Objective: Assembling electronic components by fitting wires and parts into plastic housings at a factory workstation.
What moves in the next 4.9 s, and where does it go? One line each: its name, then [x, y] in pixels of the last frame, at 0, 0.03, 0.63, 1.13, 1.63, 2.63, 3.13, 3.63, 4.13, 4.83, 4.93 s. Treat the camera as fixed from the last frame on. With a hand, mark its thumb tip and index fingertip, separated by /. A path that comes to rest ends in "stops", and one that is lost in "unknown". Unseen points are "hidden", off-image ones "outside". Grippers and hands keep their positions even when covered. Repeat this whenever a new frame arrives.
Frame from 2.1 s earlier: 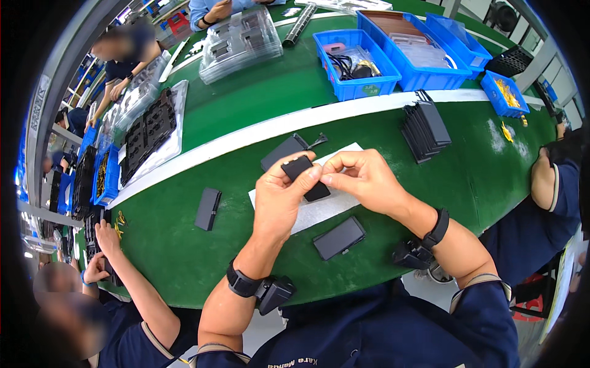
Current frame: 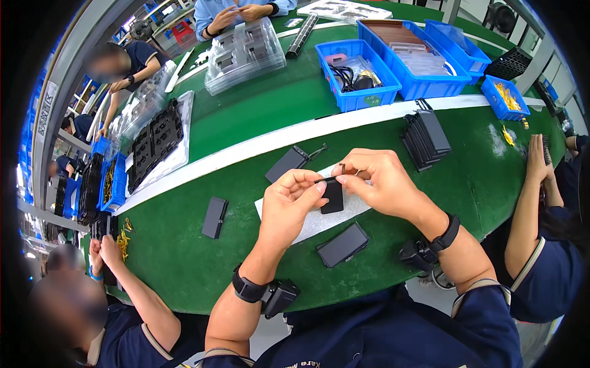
black rectangular module with flex cable: [330, 195] [330, 194] [330, 195] [326, 201] [321, 198] [325, 197] [311, 187] [309, 190] [299, 196] [342, 243] [342, 243]
left hand: [323, 186]/[321, 178] [322, 185]/[320, 179] [318, 184]/[320, 177] [316, 188]/[316, 178] [308, 185]/[307, 178] [319, 178]/[317, 179] [316, 173]/[311, 162] [319, 178]/[314, 173] [303, 184]/[296, 172] [365, 227]/[356, 203] [381, 218]/[373, 184]
right hand: [341, 178]/[339, 174] [342, 178]/[340, 174] [347, 178]/[340, 174] [333, 183]/[335, 178] [327, 183]/[330, 179] [332, 186]/[326, 173] [325, 197]/[331, 193] [323, 193]/[323, 185] [317, 190]/[319, 187] [327, 160]/[327, 169] [327, 165]/[329, 168]

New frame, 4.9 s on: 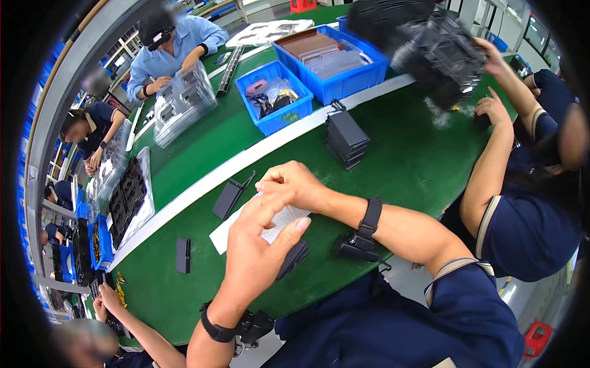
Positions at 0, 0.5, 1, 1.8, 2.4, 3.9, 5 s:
black rectangular module with flex cable: [228, 199] [228, 199] [228, 199] [228, 199] [228, 199] [258, 212] [262, 219]
stack of black plastic trays: [433, 53] [433, 53] [433, 53] [276, 85] [138, 187] [148, 189] [148, 189]
left hand: [304, 226]/[291, 197] [264, 121]/[244, 126] [269, 118]/[253, 116] [233, 119]/[244, 116] [120, 219]/[125, 211] [254, 204]/[255, 196] [259, 212]/[259, 201]
right hand: [260, 189]/[264, 191] [266, 185]/[268, 185] [292, 131]/[314, 110] [272, 166]/[274, 153] [268, 181]/[260, 162] [269, 194]/[269, 194] [272, 200]/[273, 197]

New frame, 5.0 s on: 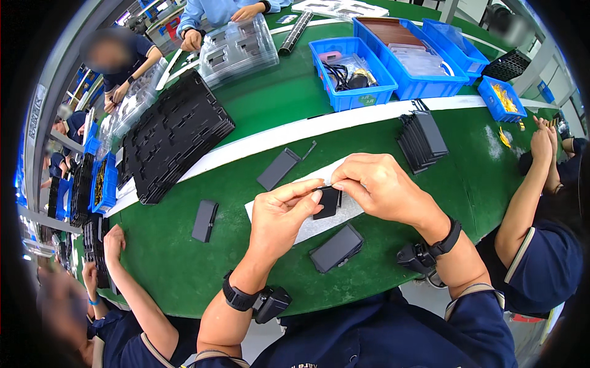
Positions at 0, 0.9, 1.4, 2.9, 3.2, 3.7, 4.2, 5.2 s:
black rectangular module with flex cable: [325, 202] [320, 203] [315, 196] [338, 246] stops
black rectangular module with flex cable: [278, 168] [278, 168] [278, 168] [278, 168] [284, 164] [322, 182] [319, 197] [324, 197]
left hand: [319, 194]/[320, 180] [314, 184]/[314, 181] [302, 175]/[305, 173] [346, 222]/[343, 207] [280, 179]/[268, 155] [317, 189]/[316, 175] [312, 183]/[312, 173] [316, 189]/[319, 177]
right hand: [340, 184]/[342, 181] [329, 189]/[325, 181] [322, 190]/[324, 178] [332, 157]/[329, 171] [329, 176]/[330, 180] [329, 171]/[332, 161] [339, 178]/[334, 173] [339, 181]/[340, 176]

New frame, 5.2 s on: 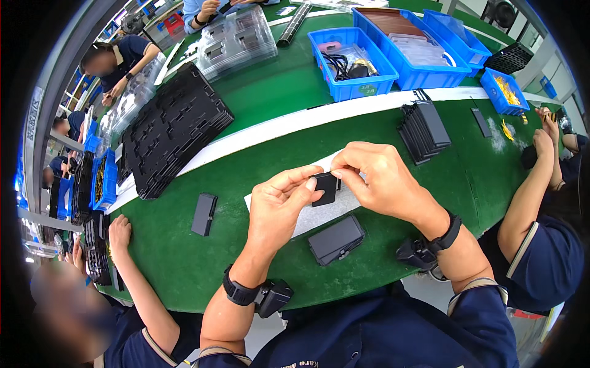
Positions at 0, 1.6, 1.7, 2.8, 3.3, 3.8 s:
black rectangular module with flex cable: [323, 189] [308, 186] [307, 185] [299, 186] [347, 232] hidden
small stack of black modules: [336, 242] [336, 242] [336, 242] [336, 242] [336, 242] [355, 235]
left hand: [315, 180]/[318, 168] [282, 170]/[282, 167] [276, 167]/[277, 163] [302, 167]/[295, 146] [346, 219]/[338, 199] [330, 252]/[365, 208]
right hand: [338, 172]/[340, 167] [307, 185]/[308, 177] [308, 187]/[311, 181] [323, 165]/[321, 166] [332, 144]/[331, 151] [331, 156]/[330, 156]

